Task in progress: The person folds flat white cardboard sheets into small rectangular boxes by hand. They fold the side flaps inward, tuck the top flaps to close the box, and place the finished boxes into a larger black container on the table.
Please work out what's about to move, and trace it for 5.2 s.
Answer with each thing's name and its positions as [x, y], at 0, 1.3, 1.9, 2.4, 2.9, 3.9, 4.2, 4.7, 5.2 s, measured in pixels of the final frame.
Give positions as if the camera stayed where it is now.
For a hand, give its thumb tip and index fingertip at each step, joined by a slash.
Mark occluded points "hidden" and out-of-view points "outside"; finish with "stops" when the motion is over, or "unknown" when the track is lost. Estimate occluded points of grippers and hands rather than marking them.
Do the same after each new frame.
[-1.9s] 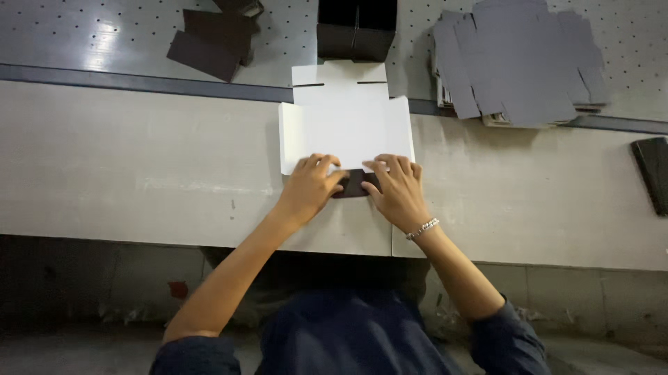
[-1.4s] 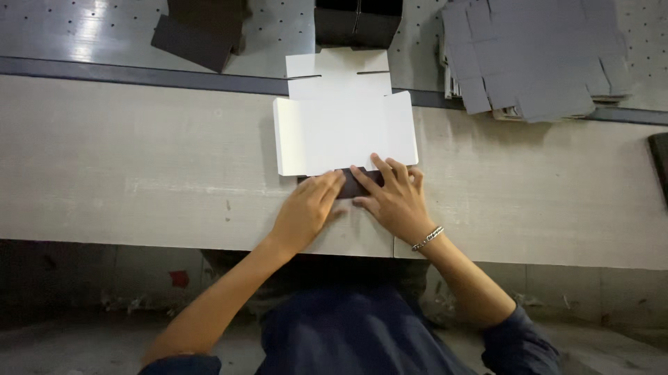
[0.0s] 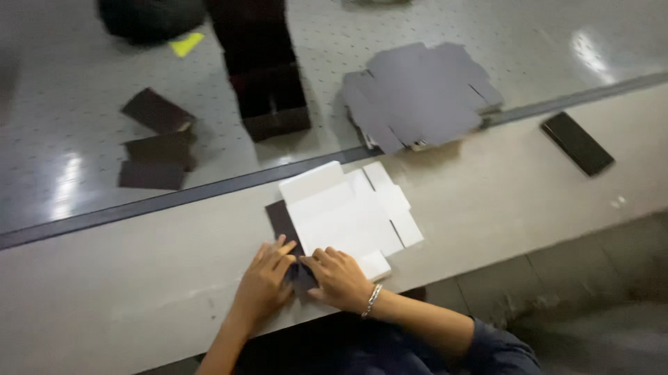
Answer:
black and white cardboard box blank: [334, 222] [264, 229] [299, 236] [306, 231] [303, 236] [301, 223] [300, 215] [297, 212] [296, 212]
left hand: [292, 279]/[295, 260] [290, 269]/[270, 261] [333, 242]/[337, 224] [320, 246]/[315, 235] [331, 331]/[317, 292] [284, 268]/[276, 244] [288, 255]/[289, 246] [328, 266]/[303, 219] [296, 283]/[304, 278]
right hand: [309, 293]/[301, 257] [331, 269]/[302, 260] [358, 245]/[349, 234] [344, 214]/[353, 179] [356, 316]/[319, 287] [341, 248]/[342, 221] [334, 241]/[331, 217] [310, 246]/[301, 209] [336, 286]/[330, 274]

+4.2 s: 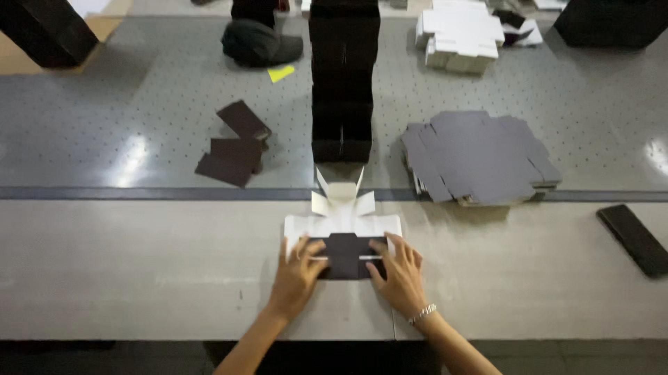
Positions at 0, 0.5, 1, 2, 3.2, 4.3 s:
black and white cardboard box blank: [343, 235] [341, 231] [340, 231] [340, 228] [365, 259] [347, 234]
left hand: [323, 268]/[326, 261] [358, 288]/[345, 240] [323, 298]/[331, 295] [343, 295]/[342, 264] [317, 273]/[324, 267] [308, 249]/[301, 252]
right hand: [368, 268]/[371, 245] [344, 266]/[346, 229] [360, 311]/[357, 297] [336, 297]/[338, 255] [328, 307]/[325, 277] [331, 289]/[330, 272]

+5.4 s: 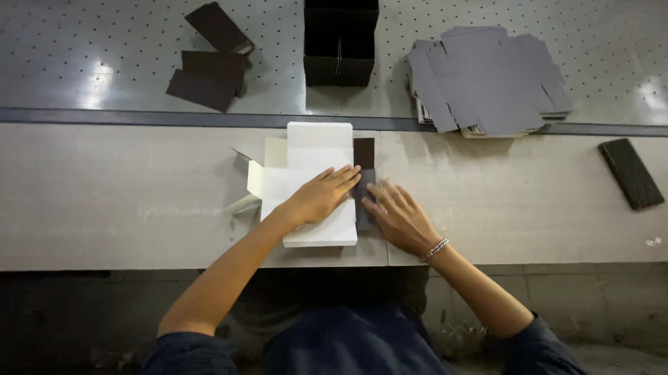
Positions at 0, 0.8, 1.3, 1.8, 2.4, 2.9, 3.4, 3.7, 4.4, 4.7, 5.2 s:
black and white cardboard box blank: [319, 187] [319, 188] [322, 187] [354, 179] [347, 158] [345, 156] [346, 156] [345, 155] [346, 149] [347, 152] [346, 159]
left hand: [347, 197]/[360, 178] [354, 221]/[360, 178] [232, 186]/[239, 179] [297, 214]/[322, 198] [331, 168]/[330, 167] [332, 163]/[324, 164] [328, 170]/[337, 164] [308, 178]/[334, 164] [339, 176]/[339, 124] [332, 186]/[324, 164] [317, 196]/[327, 180]
right hand: [375, 211]/[362, 198] [377, 199]/[374, 200] [369, 187]/[382, 185] [383, 184]/[385, 180] [360, 169]/[353, 162] [361, 170]/[362, 169] [361, 179]/[360, 169] [380, 210]/[354, 164] [363, 160]/[371, 154] [368, 177]/[366, 173] [353, 186]/[353, 189]

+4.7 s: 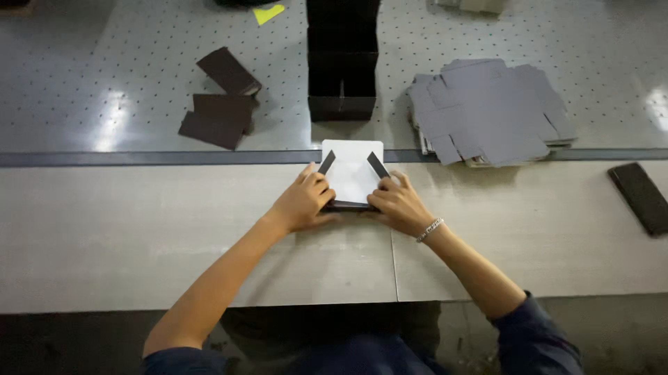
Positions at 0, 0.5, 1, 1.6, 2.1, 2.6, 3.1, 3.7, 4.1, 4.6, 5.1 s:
black and white cardboard box blank: [352, 185] [351, 193] [354, 214] [359, 207] [360, 197] [358, 186] [354, 184] [354, 187] [356, 197] [353, 204] [349, 200]
left hand: [338, 220]/[329, 198] [324, 229]/[333, 213] [340, 248]/[337, 250] [340, 222]/[337, 227] [336, 228]/[342, 230] [345, 230]/[349, 221] [347, 228]/[351, 216] [346, 224]/[349, 215] [358, 233]/[364, 224] [348, 237]/[358, 238] [355, 257]/[350, 235]
right hand: [374, 210]/[371, 206] [358, 221]/[359, 223] [360, 246]/[366, 245] [364, 236]/[374, 239] [368, 226]/[370, 230] [367, 221]/[363, 216] [363, 223]/[361, 215] [374, 220]/[370, 208] [371, 232]/[376, 220] [376, 237]/[367, 230] [367, 233]/[364, 234]

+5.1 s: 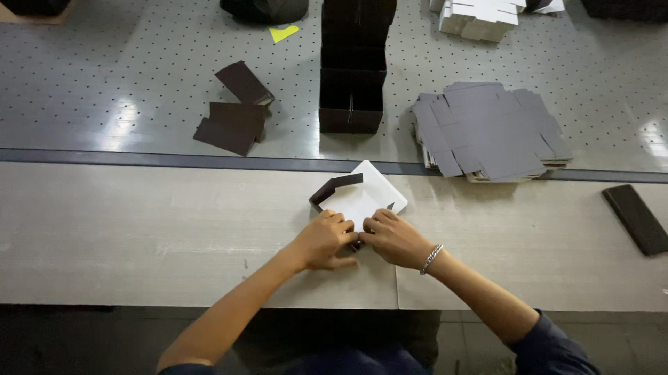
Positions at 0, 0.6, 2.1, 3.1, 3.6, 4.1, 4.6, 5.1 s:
left hand: [358, 261]/[354, 241] [364, 250]/[367, 241] [343, 235]/[341, 231] [348, 218]/[356, 209] [349, 213]/[354, 207] [341, 214]/[344, 212] [337, 210]/[341, 210] [330, 216]/[341, 209]
right hand: [371, 239]/[368, 240] [371, 234]/[369, 233] [356, 241]/[356, 234] [371, 212]/[366, 206] [383, 211]/[369, 207] [376, 215]/[366, 214] [374, 210]/[364, 208] [391, 264]/[364, 207]

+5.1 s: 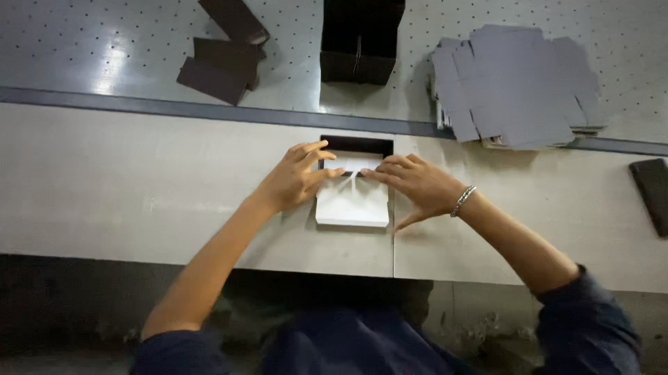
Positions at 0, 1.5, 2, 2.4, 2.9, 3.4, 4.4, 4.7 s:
left hand: [326, 180]/[339, 173] [335, 176]/[335, 169] [333, 227]/[334, 196] [328, 227]/[326, 201] [336, 213]/[330, 197] [320, 220]/[322, 206] [357, 222]/[361, 207] [352, 199]/[352, 190]
right hand: [389, 236]/[365, 172] [373, 178]/[373, 172] [342, 200]/[347, 196] [338, 199]/[346, 195] [350, 201]/[345, 194] [340, 199]/[349, 197] [380, 214]/[371, 210] [379, 196]/[370, 193]

